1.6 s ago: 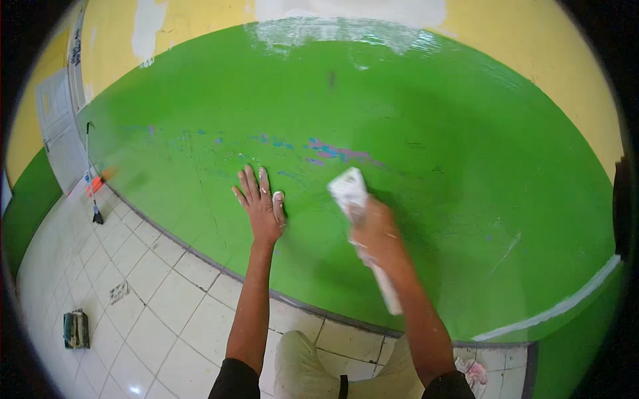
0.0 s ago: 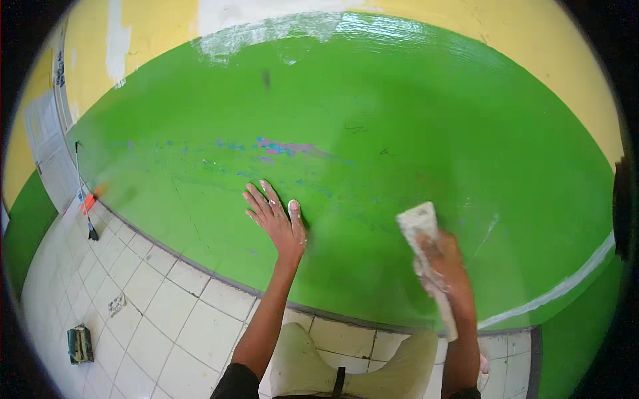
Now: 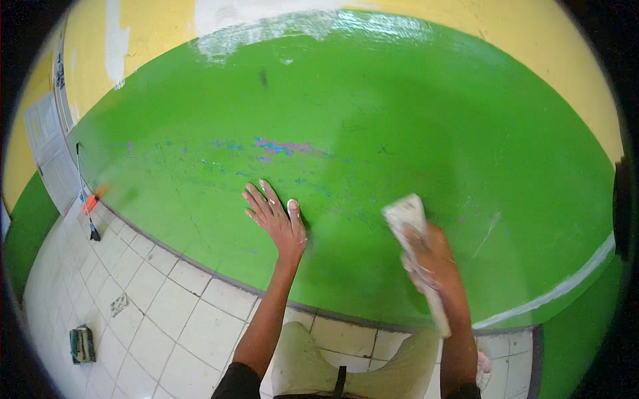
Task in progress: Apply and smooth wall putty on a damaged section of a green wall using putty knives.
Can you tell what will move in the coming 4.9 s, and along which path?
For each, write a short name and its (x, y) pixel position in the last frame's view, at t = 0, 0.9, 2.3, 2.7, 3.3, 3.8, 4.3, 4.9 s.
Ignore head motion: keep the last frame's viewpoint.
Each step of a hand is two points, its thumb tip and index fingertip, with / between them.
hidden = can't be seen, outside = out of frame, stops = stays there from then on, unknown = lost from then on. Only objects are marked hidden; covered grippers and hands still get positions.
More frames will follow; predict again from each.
narrow putty knife with long handle: (419, 254) (349, 234) (332, 241) (356, 266) (354, 267) (352, 269) (350, 266) (350, 253)
left hand: (292, 199)/(261, 182) (319, 216)/(337, 216) (312, 206)/(326, 222) (340, 230)/(353, 241) (350, 247)/(356, 252) (350, 239)/(355, 249) (349, 233)/(356, 242) (346, 219)/(351, 235)
right hand: (403, 228)/(400, 236) (334, 209)/(337, 213) (323, 222)/(330, 219) (350, 246)/(353, 246) (358, 257)/(351, 259) (358, 247)/(354, 252) (361, 240)/(350, 247) (359, 228)/(352, 236)

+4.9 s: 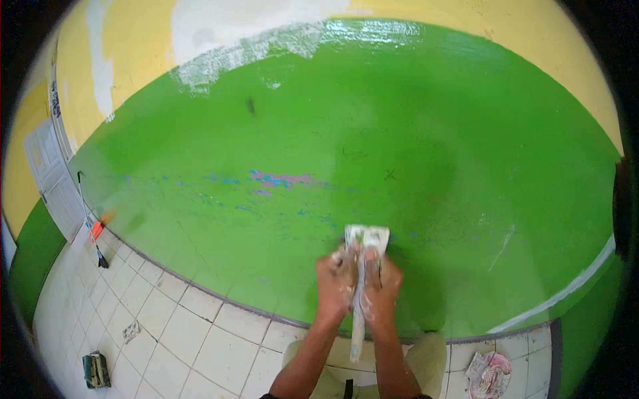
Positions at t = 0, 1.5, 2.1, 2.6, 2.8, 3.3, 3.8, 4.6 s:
narrow putty knife with long handle: (361, 282) (347, 255) (361, 287) (352, 260) (352, 290) (347, 264) (354, 282) (349, 252)
left hand: (355, 247)/(361, 264) (333, 217)/(340, 242) (349, 250)/(351, 272) (338, 220)/(342, 250) (341, 248)/(343, 274) (335, 230)/(336, 258) (340, 243)/(341, 269) (329, 207)/(332, 239)
right hand: (369, 256)/(362, 264) (350, 225)/(348, 241) (363, 258)/(359, 271) (353, 231)/(350, 243) (357, 257)/(354, 268) (348, 234)/(347, 251) (354, 247)/(352, 260) (345, 214)/(346, 237)

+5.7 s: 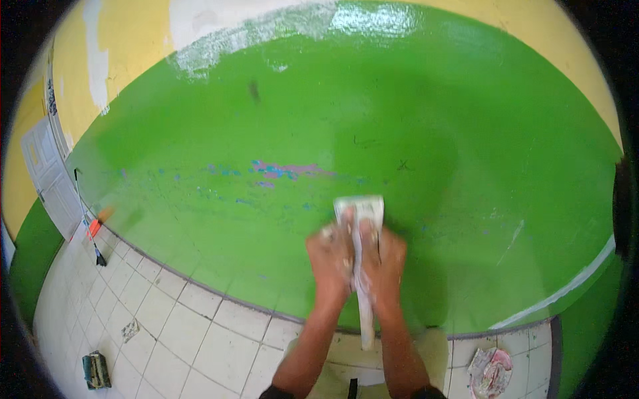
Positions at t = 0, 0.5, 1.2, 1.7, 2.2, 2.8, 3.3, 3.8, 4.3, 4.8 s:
narrow putty knife with long handle: (361, 262) (357, 269) (363, 269) (365, 261) (365, 250) (358, 290) (395, 353) (410, 359) (407, 363) (402, 367)
left hand: (345, 220)/(347, 249) (341, 217)/(345, 248) (346, 212)/(346, 244) (348, 205)/(346, 242) (348, 195)/(354, 223) (341, 262)/(341, 280) (342, 202)/(309, 174) (355, 228)/(329, 196) (361, 262)/(349, 235) (358, 258)/(341, 232)
right hand: (366, 226)/(363, 247) (357, 228)/(357, 249) (365, 224)/(361, 242) (367, 220)/(364, 239) (367, 204)/(367, 229) (356, 264)/(358, 274) (386, 344)/(387, 332) (404, 345)/(405, 337) (398, 350)/(397, 346) (393, 354)/(393, 347)

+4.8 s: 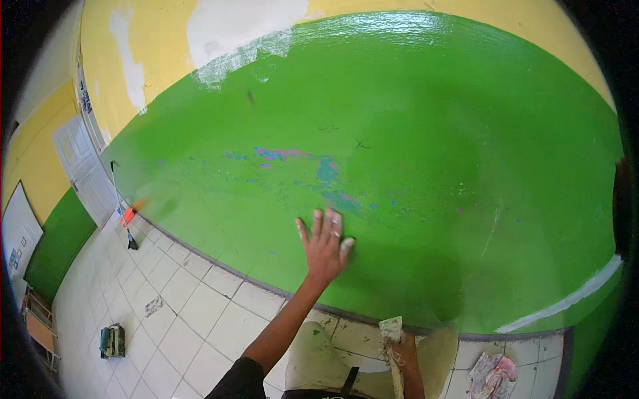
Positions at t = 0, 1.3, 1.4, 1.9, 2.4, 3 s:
narrow putty knife with long handle: (393, 355) (389, 332) (377, 334) (351, 341) hidden hidden
left hand: (352, 238)/(335, 212) (334, 220)/(325, 192) (329, 221)/(318, 193) (324, 221)/(306, 192) (260, 321)/(244, 307) (249, 380)/(220, 373)
right hand: (386, 340)/(387, 333) (378, 327)/(386, 324) (368, 334)/(375, 327) (353, 348)/(352, 332) (289, 332)/(287, 308) (286, 352)/(274, 333)

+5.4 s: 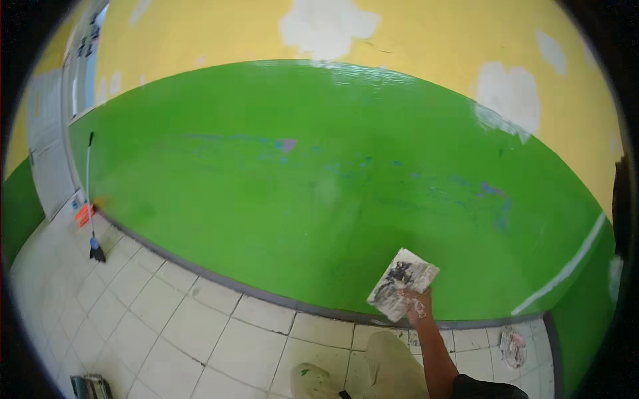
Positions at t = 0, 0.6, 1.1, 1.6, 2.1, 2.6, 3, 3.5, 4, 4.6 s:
wide rectangular putty scraper: (402, 284) (465, 299) (503, 245) (496, 239) (500, 229) (493, 232) (489, 221) (478, 242) (475, 214) (465, 231)
left hand: (257, 362)/(235, 364) (270, 333)/(263, 323) (480, 249)/(475, 247) (473, 235)/(472, 240) (475, 227)/(474, 235) (467, 232)/(467, 240) (462, 222)/(462, 233) (453, 239)/(453, 246) (449, 214)/(447, 225) (436, 224)/(437, 231)
right hand: (410, 295)/(411, 283) (466, 296)/(469, 293) (489, 251)/(493, 235) (479, 246)/(480, 233) (484, 235)/(483, 223) (477, 240)/(476, 228) (474, 231)/(472, 220) (465, 243)/(465, 233) (459, 227)/(457, 213) (448, 237)/(449, 222)

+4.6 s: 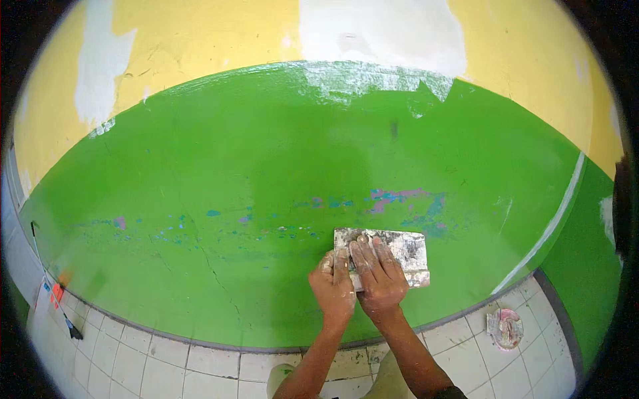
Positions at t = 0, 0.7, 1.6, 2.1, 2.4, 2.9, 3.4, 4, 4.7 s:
wide rectangular putty scraper: (381, 258) (377, 258) (379, 259) (380, 232) (383, 242) (392, 256) (402, 245) (377, 258) (357, 239)
left hand: (339, 253)/(345, 261) (336, 254)/(342, 263) (339, 251)/(345, 258) (337, 233)/(343, 238) (342, 239)/(347, 248) (357, 244)/(359, 253) (364, 234)/(367, 243) (334, 246)/(341, 259) (315, 234)/(324, 242)
right hand: (362, 266)/(356, 247) (357, 263)/(352, 245) (361, 264)/(356, 245) (362, 246)/(356, 225) (365, 256)/(360, 234) (374, 260)/(373, 240) (383, 252)/(381, 233) (358, 260)/(354, 239) (342, 248)/(334, 226)

